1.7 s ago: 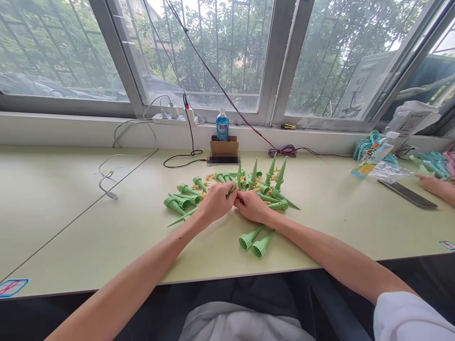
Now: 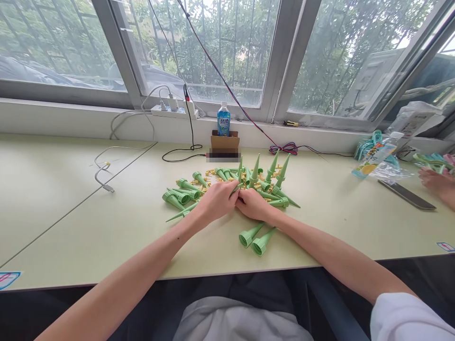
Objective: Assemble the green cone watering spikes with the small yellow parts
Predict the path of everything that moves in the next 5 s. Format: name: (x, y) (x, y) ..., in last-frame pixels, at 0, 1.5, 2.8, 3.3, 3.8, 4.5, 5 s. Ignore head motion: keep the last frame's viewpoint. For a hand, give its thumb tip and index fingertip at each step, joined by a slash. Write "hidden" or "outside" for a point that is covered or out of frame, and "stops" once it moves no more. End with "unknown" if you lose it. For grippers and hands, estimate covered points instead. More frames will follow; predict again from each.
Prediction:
green cone watering spike: (234, 190) (231, 186) (227, 181) (227, 181) (230, 184) stops
left hand: (236, 191)/(233, 198) (237, 184)/(229, 192) (234, 181)/(231, 189) (233, 181)/(231, 188) (235, 182)/(229, 191) stops
right hand: (234, 199)/(236, 207) (233, 194)/(236, 202) stops

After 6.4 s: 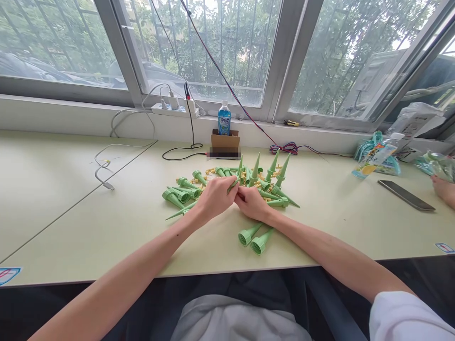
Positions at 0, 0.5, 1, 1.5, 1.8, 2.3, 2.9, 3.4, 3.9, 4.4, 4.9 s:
small yellow valve part: hidden hidden hidden hidden (236, 188) (236, 185) (237, 185) (237, 185) (243, 177) (241, 179) (239, 183)
left hand: (236, 185)/(228, 193) (238, 187)/(231, 196) (238, 183)/(231, 193) (236, 179)/(230, 189) (237, 180)/(231, 189) (237, 179)/(234, 185) (237, 181)/(234, 186) (235, 179)/(234, 183) (234, 178)/(230, 184) (236, 176)/(232, 187) (234, 173)/(228, 179)
right hand: (233, 194)/(238, 203) (235, 197)/(237, 205) (235, 192)/(236, 201) (233, 190)/(240, 199) (235, 190)/(238, 200) (233, 189)/(237, 197) (236, 188)/(237, 198) (233, 188)/(236, 194) (244, 179)/(242, 179) (242, 181)/(240, 184) (239, 184)/(237, 185)

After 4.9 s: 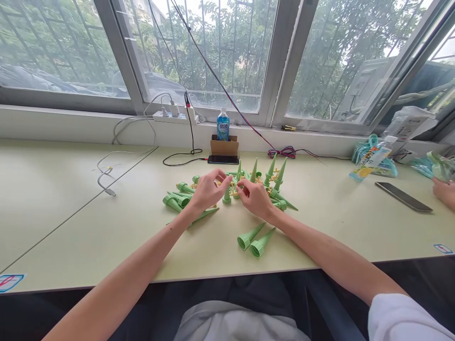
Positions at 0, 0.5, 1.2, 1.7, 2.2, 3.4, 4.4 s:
small yellow valve part: (238, 188) (236, 192) (236, 192) (234, 193) (233, 194) (231, 198) hidden
left hand: (233, 178)/(228, 183) (235, 184)/(233, 190) (235, 185)/(233, 190) (234, 183)/(231, 190) (232, 180)/(230, 185) (234, 185)/(230, 191) (238, 189)/(233, 196)
right hand: (238, 188)/(236, 189) (234, 195)/(233, 193) (234, 196)/(242, 202) (234, 197)/(240, 204) (231, 197)/(232, 197) (230, 199)/(232, 203) (229, 202)/(233, 208)

